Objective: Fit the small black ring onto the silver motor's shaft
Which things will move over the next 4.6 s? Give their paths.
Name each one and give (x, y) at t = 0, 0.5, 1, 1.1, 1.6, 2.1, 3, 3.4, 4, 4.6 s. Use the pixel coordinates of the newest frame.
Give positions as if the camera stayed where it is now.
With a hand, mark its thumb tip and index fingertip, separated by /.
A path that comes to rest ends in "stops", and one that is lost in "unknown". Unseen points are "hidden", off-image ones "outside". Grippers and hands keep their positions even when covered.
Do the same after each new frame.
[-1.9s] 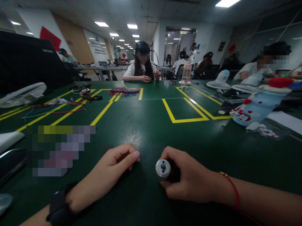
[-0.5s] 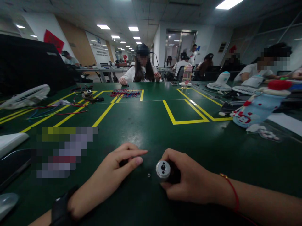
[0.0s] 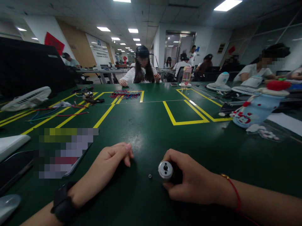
small black ring: (150, 176) (150, 176) (160, 163) (163, 165) (162, 165) (162, 165) (162, 165) (161, 164) (153, 176) (151, 176)
left hand: (131, 146)/(129, 167) (143, 180)/(150, 173) (155, 163)/(164, 159) (158, 165)/(169, 162) (142, 159)/(148, 160) (141, 157)/(144, 162) (147, 171)/(153, 158) (157, 162)/(164, 163) (151, 176)/(155, 179) (135, 149)/(140, 150)
right hand: (169, 191)/(166, 173) (168, 187)/(165, 171) (164, 187)/(163, 172) (163, 186)/(163, 172) (165, 188)/(161, 170) (169, 187)/(162, 171) (164, 186)/(161, 169) (161, 186)/(162, 170) (165, 187)/(162, 171) (168, 188)/(164, 171)

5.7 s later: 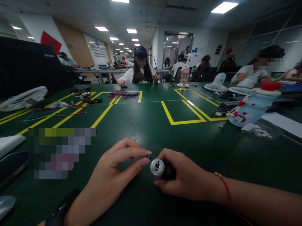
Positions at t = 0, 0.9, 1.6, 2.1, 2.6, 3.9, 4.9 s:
small black ring: (149, 157) (160, 162) (160, 162) (160, 162) (156, 157) (148, 175) (159, 162)
left hand: (145, 159)/(152, 156) (146, 161)/(154, 159) (138, 151)/(138, 161) (142, 155)/(144, 148) (152, 160)/(157, 159) (135, 160)/(141, 158) (155, 163)/(163, 162)

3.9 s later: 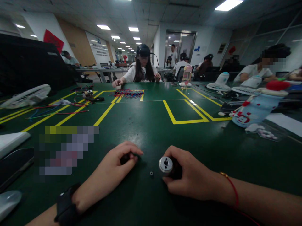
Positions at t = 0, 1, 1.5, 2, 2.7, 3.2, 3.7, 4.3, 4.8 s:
small black ring: (151, 173) (162, 161) (164, 163) (164, 163) (161, 158) (153, 172) (151, 173) (151, 173) (153, 156)
left hand: (138, 158)/(144, 157) (159, 162)/(167, 162) (140, 151)/(143, 153) (134, 143)/(138, 146) (157, 158)/(163, 158) (152, 173)/(156, 174) (139, 153)/(147, 151) (135, 169)/(146, 172) (149, 158)/(154, 158)

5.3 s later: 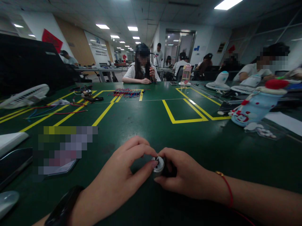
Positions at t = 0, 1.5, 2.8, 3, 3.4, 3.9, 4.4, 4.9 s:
small black ring: (157, 159) (150, 173) (150, 173) (150, 173) (150, 173) (157, 159) (161, 162) (161, 162)
left hand: (153, 161)/(158, 163) (152, 162)/(155, 154) (136, 149)/(141, 146) (135, 152)/(142, 150) (143, 173)/(150, 165) (151, 159)/(158, 156) (149, 162)/(158, 154) (140, 151)/(142, 154)
right hand: (160, 181)/(159, 168) (161, 182)/(158, 167) (167, 182)/(162, 168) (167, 183)/(162, 168) (167, 183)/(163, 168) (161, 183)/(159, 168) (162, 183)/(158, 167) (166, 183)/(160, 167)

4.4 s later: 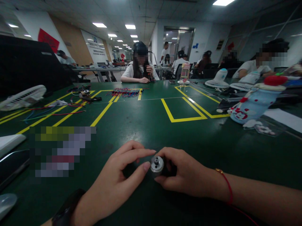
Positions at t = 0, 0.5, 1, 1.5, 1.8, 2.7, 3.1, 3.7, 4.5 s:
small black ring: (157, 161) (157, 161) (157, 161) (155, 155) (150, 170) (148, 173) (148, 173) (152, 157) (160, 161)
left hand: (147, 161)/(156, 153) (138, 151)/(140, 153) (145, 158)/(151, 156) (149, 156)/(157, 154) (146, 170)/(152, 170) (132, 150)/(139, 150) (134, 165)/(143, 160) (147, 160)/(154, 159) (138, 152)/(143, 150)

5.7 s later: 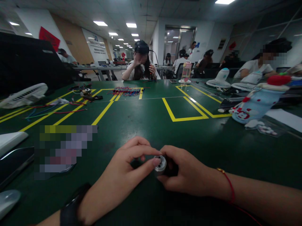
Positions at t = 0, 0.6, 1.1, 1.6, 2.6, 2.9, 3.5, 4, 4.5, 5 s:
small black ring: (160, 158) (150, 168) (149, 170) (149, 170) (158, 156) (160, 160) (161, 161) (161, 161) (159, 158) (149, 162)
left hand: (157, 159)/(162, 158) (147, 166)/(152, 169) (143, 155)/(147, 156) (138, 150)/(139, 151) (155, 159)/(159, 160) (156, 162)/(164, 162) (142, 150)/(142, 157) (140, 148)/(141, 154) (156, 161)/(164, 157) (146, 161)/(152, 163)

